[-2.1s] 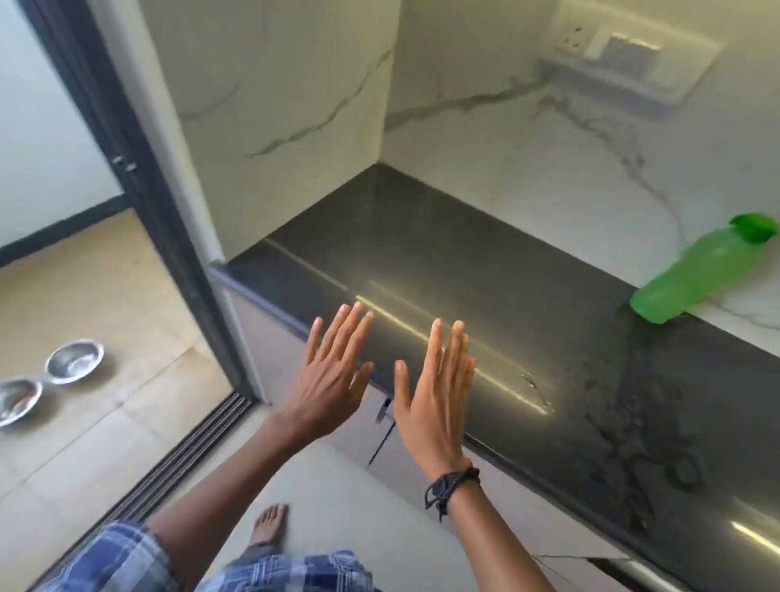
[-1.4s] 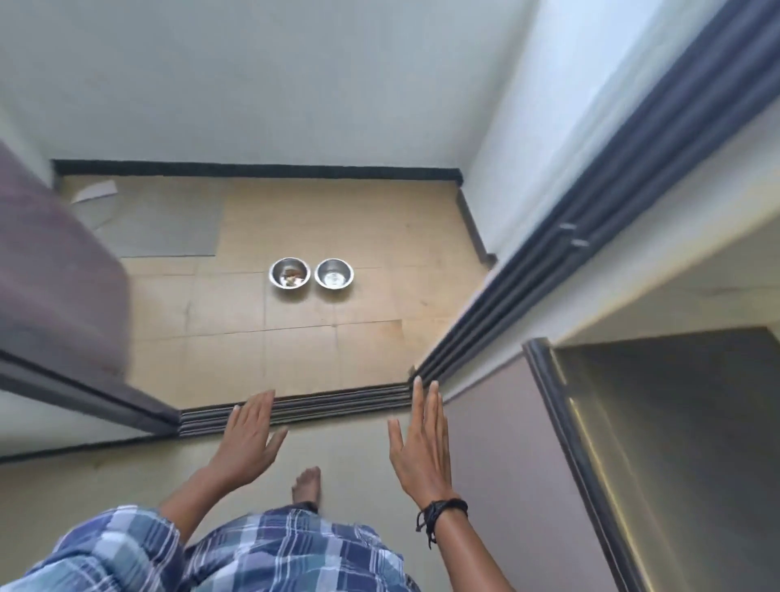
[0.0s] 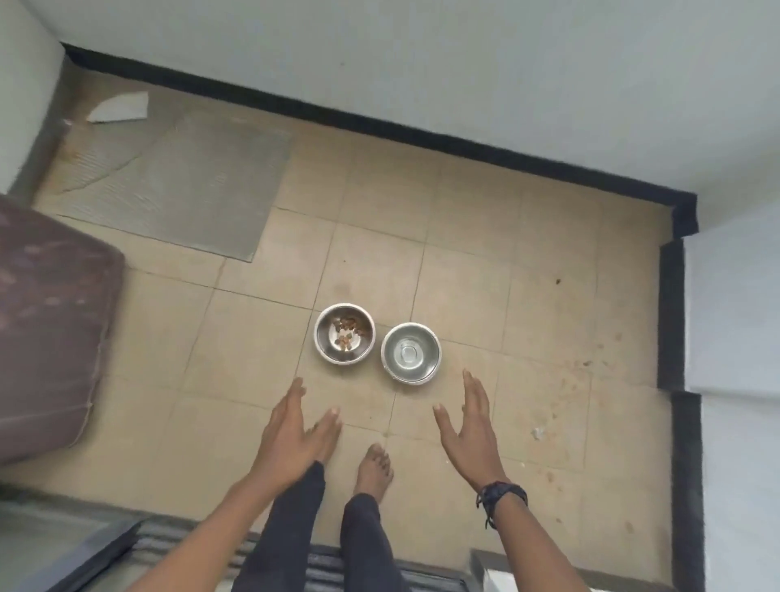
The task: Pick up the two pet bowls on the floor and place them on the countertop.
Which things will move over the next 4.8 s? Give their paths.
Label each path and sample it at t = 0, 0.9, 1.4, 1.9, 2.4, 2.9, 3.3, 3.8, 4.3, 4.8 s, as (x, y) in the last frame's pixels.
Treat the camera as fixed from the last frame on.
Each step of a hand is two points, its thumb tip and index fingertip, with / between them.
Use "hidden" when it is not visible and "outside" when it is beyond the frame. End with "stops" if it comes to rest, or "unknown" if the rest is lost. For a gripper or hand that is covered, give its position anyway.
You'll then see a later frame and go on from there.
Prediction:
steel pet bowl with kibble: (344, 334) (344, 332) (335, 357) outside hidden hidden hidden hidden hidden hidden
steel pet water bowl: (411, 354) (411, 356) (441, 426) outside hidden hidden hidden hidden hidden hidden
left hand: (334, 412)/(300, 378) (331, 349)/(327, 346) (301, 378)/(303, 370) outside unknown
right hand: (438, 405)/(465, 370) (414, 384)/(429, 372) (437, 476)/(466, 457) outside unknown

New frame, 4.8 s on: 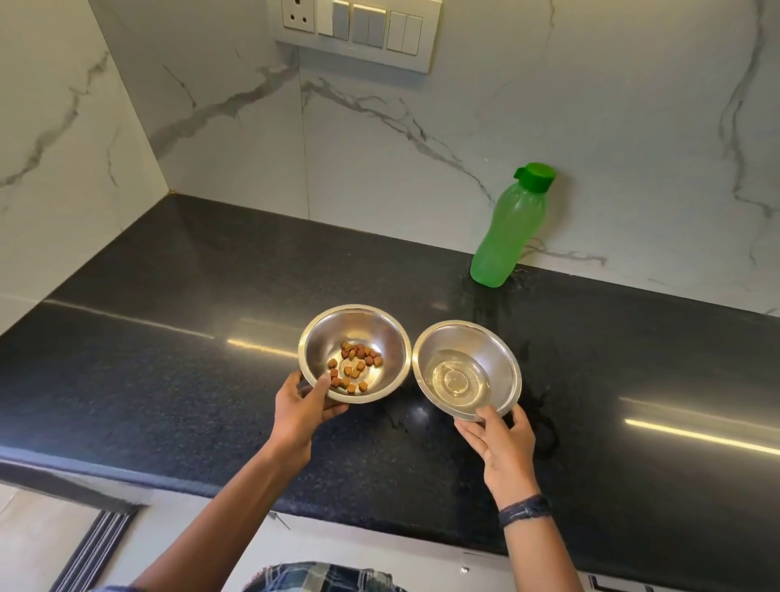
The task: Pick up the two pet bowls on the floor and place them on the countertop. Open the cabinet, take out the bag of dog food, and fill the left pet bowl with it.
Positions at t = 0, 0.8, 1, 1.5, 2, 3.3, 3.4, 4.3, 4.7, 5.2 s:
steel pet water bowl: (467, 370) (463, 351) stops
left hand: (328, 377)/(320, 367) (304, 366)/(297, 353) (300, 338)/(278, 321) outside unknown
right hand: (473, 404)/(495, 390) (473, 404)/(532, 404) (478, 386)/(540, 380) (509, 107)/outside unknown

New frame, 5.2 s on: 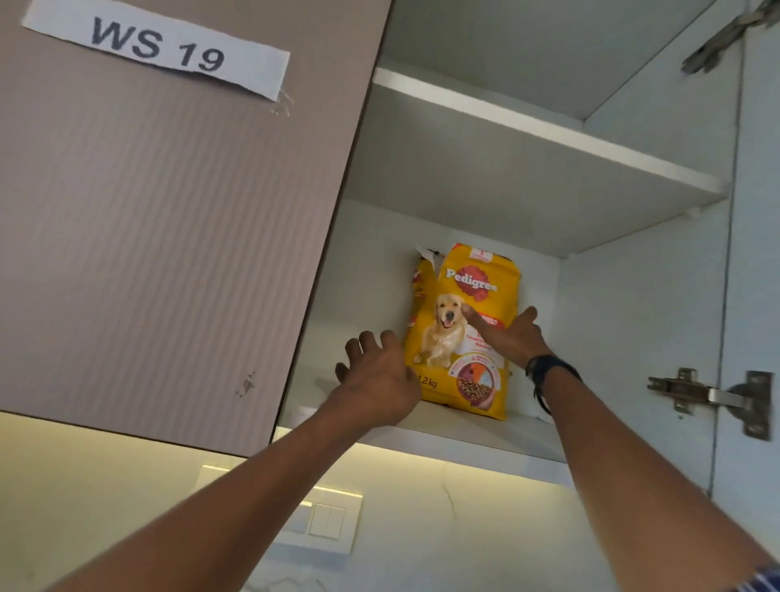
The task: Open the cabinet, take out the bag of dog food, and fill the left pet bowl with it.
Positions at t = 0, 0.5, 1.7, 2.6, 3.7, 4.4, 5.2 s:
yellow Pedigree dog food bag: (463, 332) (472, 338) outside outside outside outside hidden
left hand: (408, 367)/(390, 349) (425, 354)/(389, 336) outside unknown
right hand: (461, 300)/(529, 306) (458, 328)/(478, 311) outside unknown

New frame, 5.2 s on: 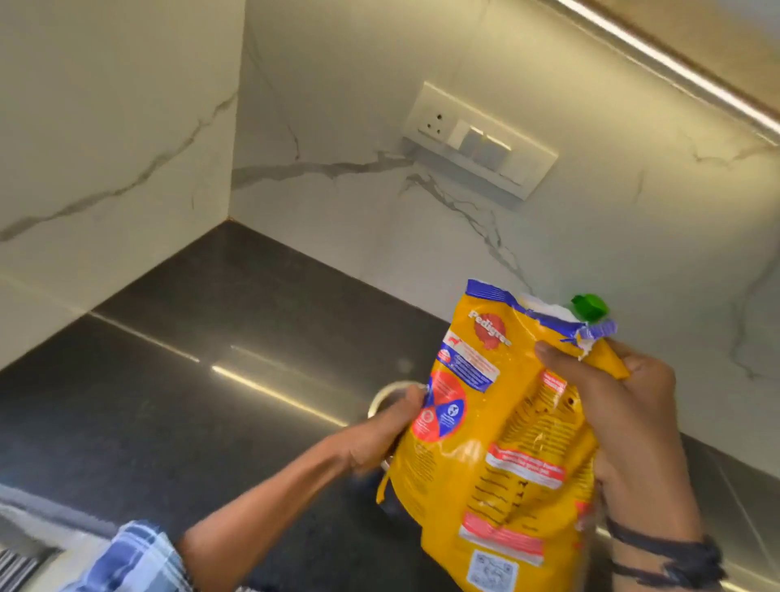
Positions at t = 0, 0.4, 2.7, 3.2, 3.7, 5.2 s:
yellow Pedigree dog food bag: (506, 439) (546, 545) (507, 519) (516, 523) (520, 521) (520, 508)
left hand: (434, 403)/(457, 407) (497, 492)/(506, 477) unknown
right hand: (534, 344)/(540, 335) (531, 427)/(538, 417) (440, 436)/(456, 427) (454, 438)/(464, 431) (463, 440)/(473, 430) (458, 427)/(458, 410)

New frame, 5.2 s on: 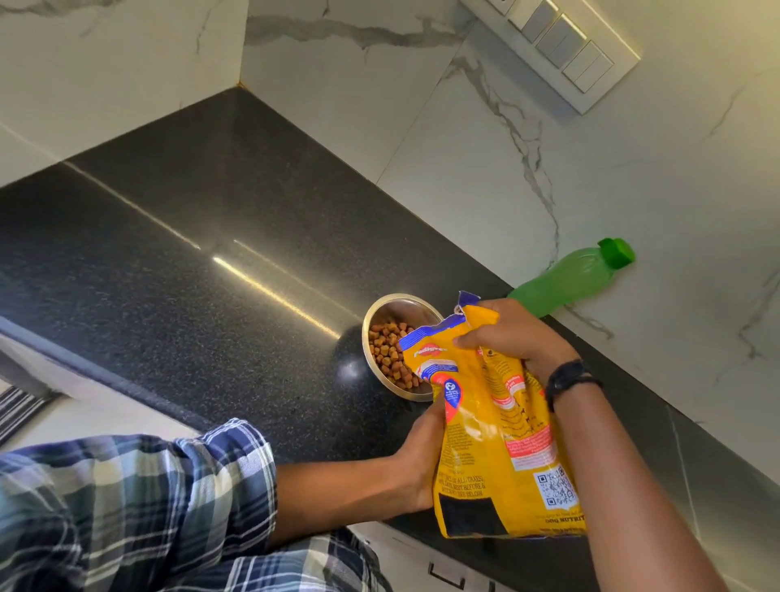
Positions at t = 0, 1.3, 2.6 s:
yellow Pedigree dog food bag: (500, 425) (507, 435) (518, 426)
right hand: (454, 342)/(457, 327) (443, 365)/(448, 336) (485, 349)/(483, 312)

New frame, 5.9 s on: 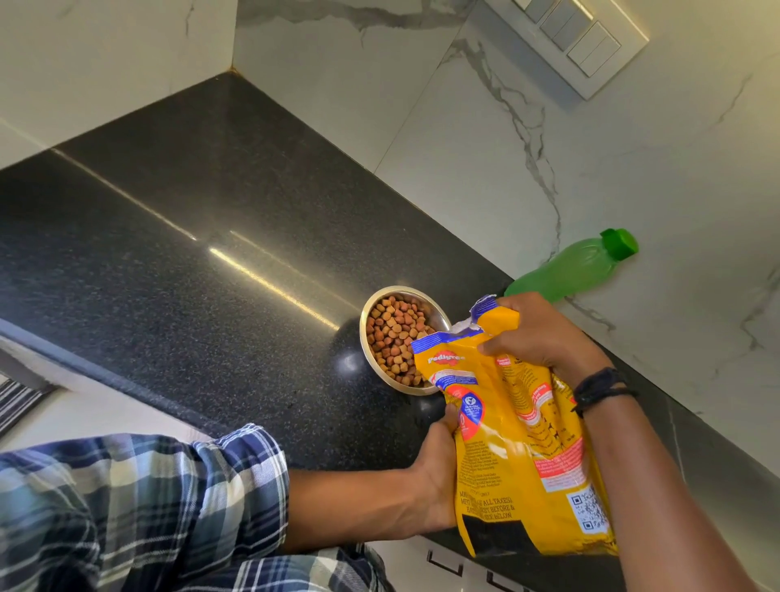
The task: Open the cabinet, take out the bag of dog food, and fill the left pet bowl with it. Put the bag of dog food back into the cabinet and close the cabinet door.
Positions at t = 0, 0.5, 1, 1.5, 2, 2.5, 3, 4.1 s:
yellow Pedigree dog food bag: (522, 430) (512, 421) (508, 436) (501, 435) (329, 262) (295, 173) (280, 155) hidden
right hand: (476, 352)/(477, 323) (457, 345)/(458, 316) (487, 345)/(497, 327) (547, 360)/(569, 362) (386, 214)/(403, 214) (325, 138)/(342, 141) (377, 147)/(425, 137) unknown

